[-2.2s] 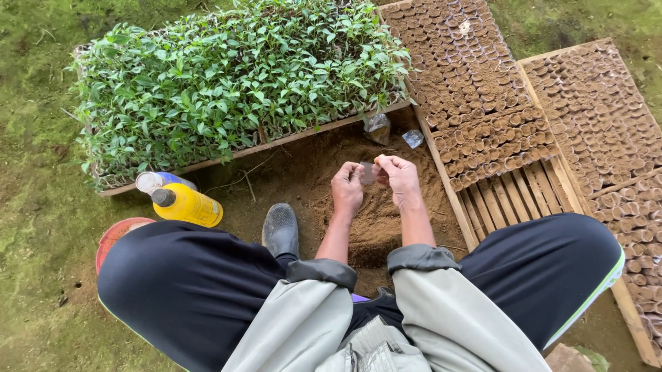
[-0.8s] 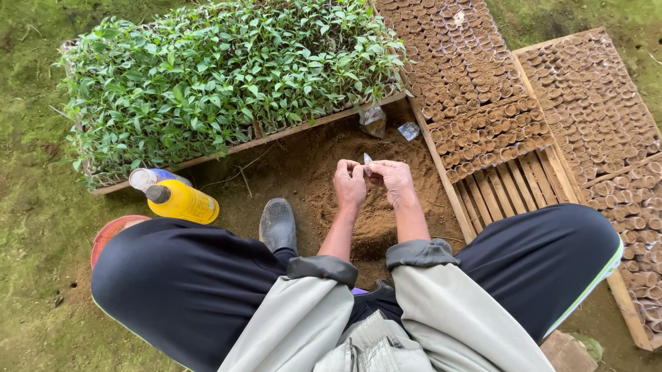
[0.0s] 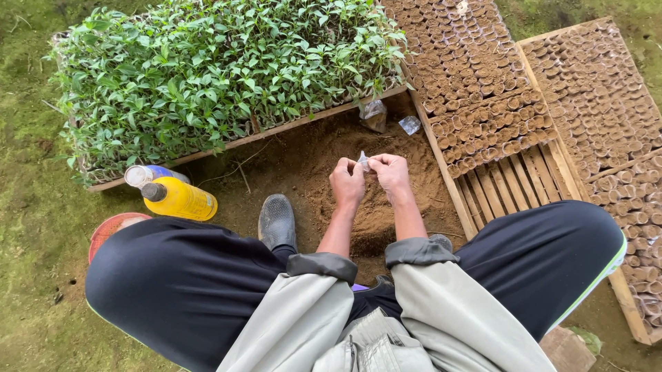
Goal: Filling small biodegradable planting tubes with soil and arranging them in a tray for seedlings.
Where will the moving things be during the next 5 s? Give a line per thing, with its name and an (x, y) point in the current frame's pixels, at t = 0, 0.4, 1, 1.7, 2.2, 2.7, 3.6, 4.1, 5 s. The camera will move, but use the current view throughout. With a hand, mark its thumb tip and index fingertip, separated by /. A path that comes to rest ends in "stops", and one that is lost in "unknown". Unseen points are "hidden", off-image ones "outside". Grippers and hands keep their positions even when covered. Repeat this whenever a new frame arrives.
small clear plastic planting tube: (363, 162) (361, 161) (344, 168) (340, 165) (346, 163) (347, 165) (355, 169) (355, 176) (345, 165)
left hand: (363, 166)/(362, 169) (364, 167)/(364, 171) (337, 172)/(340, 175) (334, 170)/(336, 171) (342, 167)/(345, 169) (352, 171)/(354, 172) (355, 171)/(356, 170) (341, 171)/(349, 177) (335, 160)/(340, 154)
right hand: (369, 160)/(367, 160) (364, 167)/(363, 164) (363, 169)/(370, 166) (340, 212)/(341, 207) (360, 162)/(359, 160) (358, 165)/(356, 158) (371, 178)/(359, 169) (361, 175)/(360, 174) (363, 158)/(365, 150)

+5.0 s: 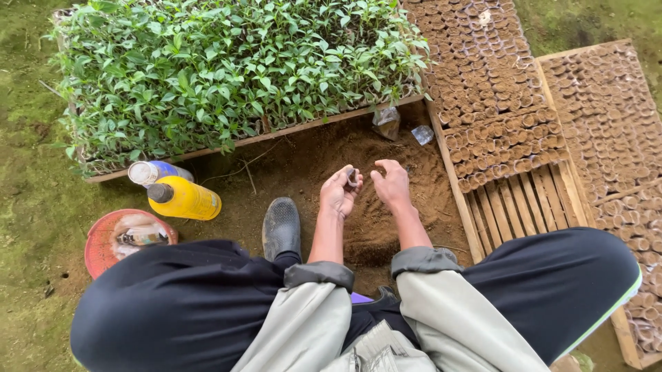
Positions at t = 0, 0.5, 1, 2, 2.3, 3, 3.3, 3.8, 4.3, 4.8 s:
right hand: (373, 173)/(374, 164) (350, 175)/(355, 157) (348, 212)/(354, 209) (371, 169)/(368, 160) (375, 171)/(370, 161) (379, 171)/(370, 161) (376, 172)/(362, 169) (374, 179)/(361, 173) (366, 202)/(372, 199) (359, 214)/(361, 217)

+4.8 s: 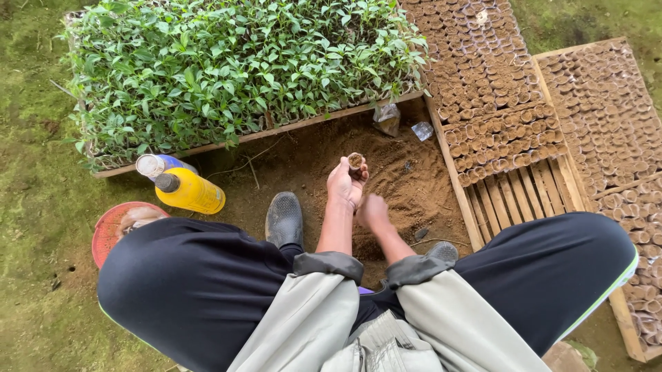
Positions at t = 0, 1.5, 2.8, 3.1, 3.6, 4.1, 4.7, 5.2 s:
right hand: (360, 209)/(362, 211) (358, 169)/(362, 157) (353, 208)/(362, 207) (373, 163)/(372, 159) (363, 156)/(358, 147) (356, 155)/(363, 152) (356, 156)/(366, 151) (355, 160)/(367, 154)

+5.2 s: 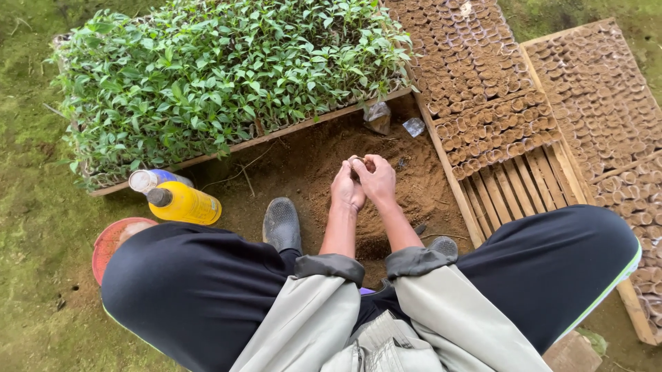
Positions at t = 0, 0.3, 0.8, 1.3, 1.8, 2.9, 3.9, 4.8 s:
small clear plastic planting tube: (361, 165) (372, 167) (427, 165) (488, 186) (479, 188) (468, 182) stops
small clear plastic planting tube: (414, 127) (414, 127) (414, 127) (414, 127) (414, 127) (414, 127) (376, 149) (371, 159)
left hand: (342, 160)/(353, 156) (355, 162)/(368, 158) (428, 169)/(430, 171) (469, 187)/(457, 186) (453, 188)/(446, 191) (398, 173)/(402, 176) (365, 148)/(364, 149) (362, 157)/(358, 151)
right hand: (351, 162)/(364, 154) (364, 166)/(371, 161) (424, 171)/(428, 166) (486, 186)/(487, 182) (472, 185)/(474, 183) (443, 157)/(441, 159) (383, 149)/(382, 149) (374, 157)/(376, 156)

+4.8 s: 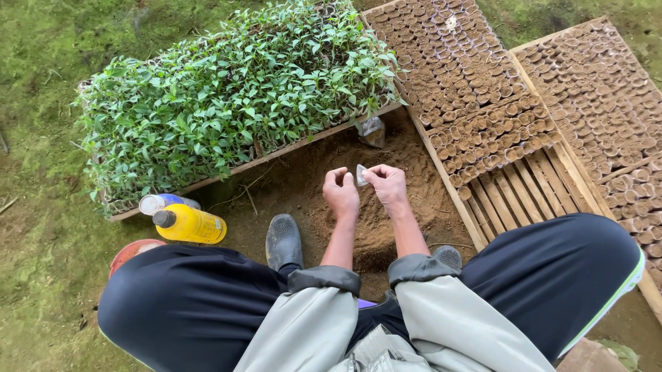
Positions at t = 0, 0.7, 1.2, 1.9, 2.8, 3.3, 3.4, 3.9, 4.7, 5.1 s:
small clear plastic planting tube: (362, 175) (363, 171) (360, 172) (354, 171) (339, 181) (332, 178) (333, 177) (340, 177) (343, 185) (344, 183)
left hand: (350, 174)/(346, 168) (358, 174)/(359, 172) (348, 166)/(348, 171) (354, 174)/(354, 175) (333, 188)/(335, 186) (328, 185)/(328, 183) (329, 185)/(330, 183) (337, 185)/(336, 184) (342, 186)/(341, 186) (344, 187)/(347, 187)
right hand: (359, 173)/(362, 172) (363, 172)/(362, 170) (364, 169)/(362, 171) (359, 172)/(358, 172) (345, 181)/(355, 175) (333, 216)/(336, 202) (336, 213)/(339, 211) (341, 181)/(343, 182) (351, 183)/(353, 185) (351, 182)/(349, 178)

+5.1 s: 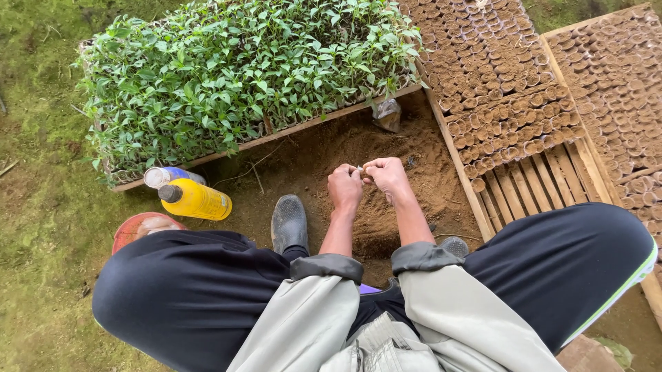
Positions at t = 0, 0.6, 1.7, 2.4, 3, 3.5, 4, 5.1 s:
small clear plastic planting tube: (359, 170) (359, 171) (359, 173) (349, 169) (347, 161) (352, 160) (356, 161) (361, 161)
left hand: (359, 174)/(361, 175) (361, 176)/(365, 176) (350, 167)/(356, 169) (338, 164)/(347, 160) (330, 155)/(343, 150) (336, 155)/(351, 151) (341, 154)/(351, 151) (347, 155)/(357, 153)
right hand: (367, 170)/(365, 166) (370, 175)/(361, 165) (365, 180)/(363, 172) (360, 166)/(363, 153) (351, 210)/(353, 207) (376, 162)/(376, 159) (370, 151)/(366, 147) (369, 155)/(360, 148)

